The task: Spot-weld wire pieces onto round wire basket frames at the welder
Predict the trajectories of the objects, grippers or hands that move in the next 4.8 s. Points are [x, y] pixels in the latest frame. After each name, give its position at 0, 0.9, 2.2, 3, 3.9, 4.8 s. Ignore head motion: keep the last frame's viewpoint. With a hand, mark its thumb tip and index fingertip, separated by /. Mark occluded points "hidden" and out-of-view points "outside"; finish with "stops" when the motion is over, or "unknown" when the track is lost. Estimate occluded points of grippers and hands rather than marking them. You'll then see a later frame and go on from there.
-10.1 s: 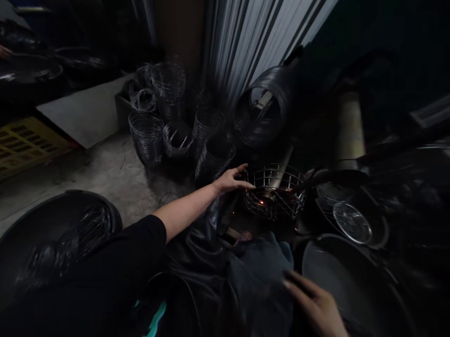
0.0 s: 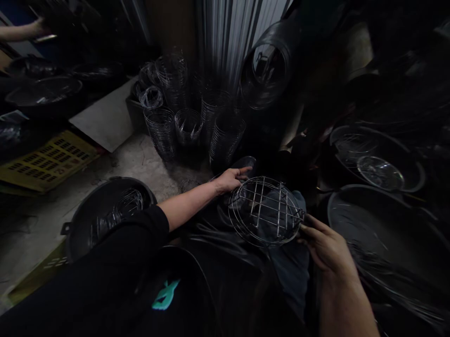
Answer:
round wire basket frame: [267, 212] [263, 213] [262, 213] [258, 220] [263, 212] [261, 216]
thin wire ring with crossbar: [267, 210] [263, 210] [263, 209] [236, 157] [267, 203] [264, 209]
left hand: [241, 190]/[251, 169] [228, 216]/[251, 177] [234, 200]/[257, 176] [210, 139]/[213, 128] [248, 181]/[252, 162] [250, 190]/[260, 174]
right hand: [298, 226]/[300, 215] [284, 239]/[291, 217] [287, 233]/[293, 215] [281, 220]/[279, 204] [301, 206]/[302, 197] [296, 220]/[297, 209]

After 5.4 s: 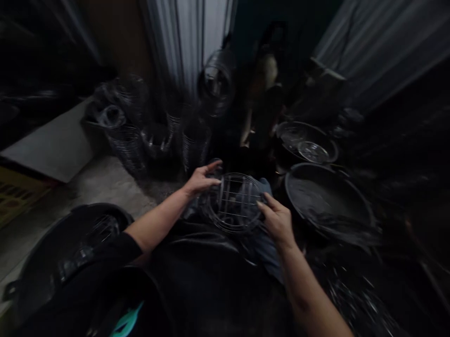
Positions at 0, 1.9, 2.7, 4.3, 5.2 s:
round wire basket frame: [234, 201] [246, 195] [242, 196] [242, 167] [246, 148]
thin wire ring with crossbar: [236, 198] [248, 190] [245, 193] hidden hidden
small bunch of short wire pieces: hidden [326, 282] [331, 286] [280, 185] hidden
left hand: [223, 183]/[223, 163] [241, 193]/[235, 170] [234, 197]/[232, 172] [235, 177]/[231, 148] [241, 160]/[235, 133]
right hand: [257, 200]/[257, 192] [323, 278]/[325, 280] [322, 275]/[327, 273] [268, 190]/[271, 177] [252, 155]/[246, 154]

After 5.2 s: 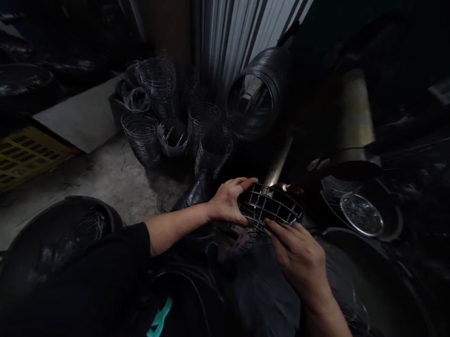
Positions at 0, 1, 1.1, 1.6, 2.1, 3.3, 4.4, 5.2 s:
round wire basket frame: [269, 212] [274, 194] [274, 188] [272, 186] [253, 224] [267, 209] [275, 194] [256, 209]
left hand: [254, 226]/[259, 180] [264, 201]/[264, 162] [266, 197]/[263, 158] [248, 203]/[243, 174] [235, 234]/[243, 192] [251, 221]/[253, 179] [262, 201]/[257, 163] [236, 216]/[238, 178]
right hand: [273, 231]/[265, 222] [294, 206]/[294, 193] [299, 211]/[304, 198] [263, 247]/[262, 230] [255, 238]/[249, 227] [275, 226]/[266, 218] [299, 208]/[301, 197] [255, 258]/[248, 246]

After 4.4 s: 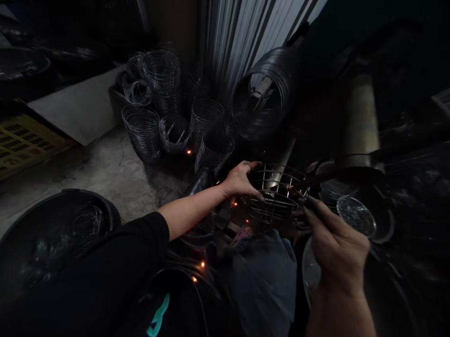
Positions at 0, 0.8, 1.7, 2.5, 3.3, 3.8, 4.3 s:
round wire basket frame: [277, 195] [259, 209] [274, 210] [275, 196] [268, 203] [265, 219] [281, 206]
left hand: [264, 201]/[261, 163] [238, 215]/[241, 177] [256, 217]/[264, 180] [263, 198]/[268, 165] [251, 210]/[251, 171] [254, 231]/[258, 184] [270, 214]/[272, 172]
right hand: [303, 209]/[305, 198] [259, 257]/[252, 244] [278, 225]/[268, 216] [285, 202]/[284, 193] [268, 255]/[260, 240] [263, 236]/[256, 223] [283, 217]/[273, 208]

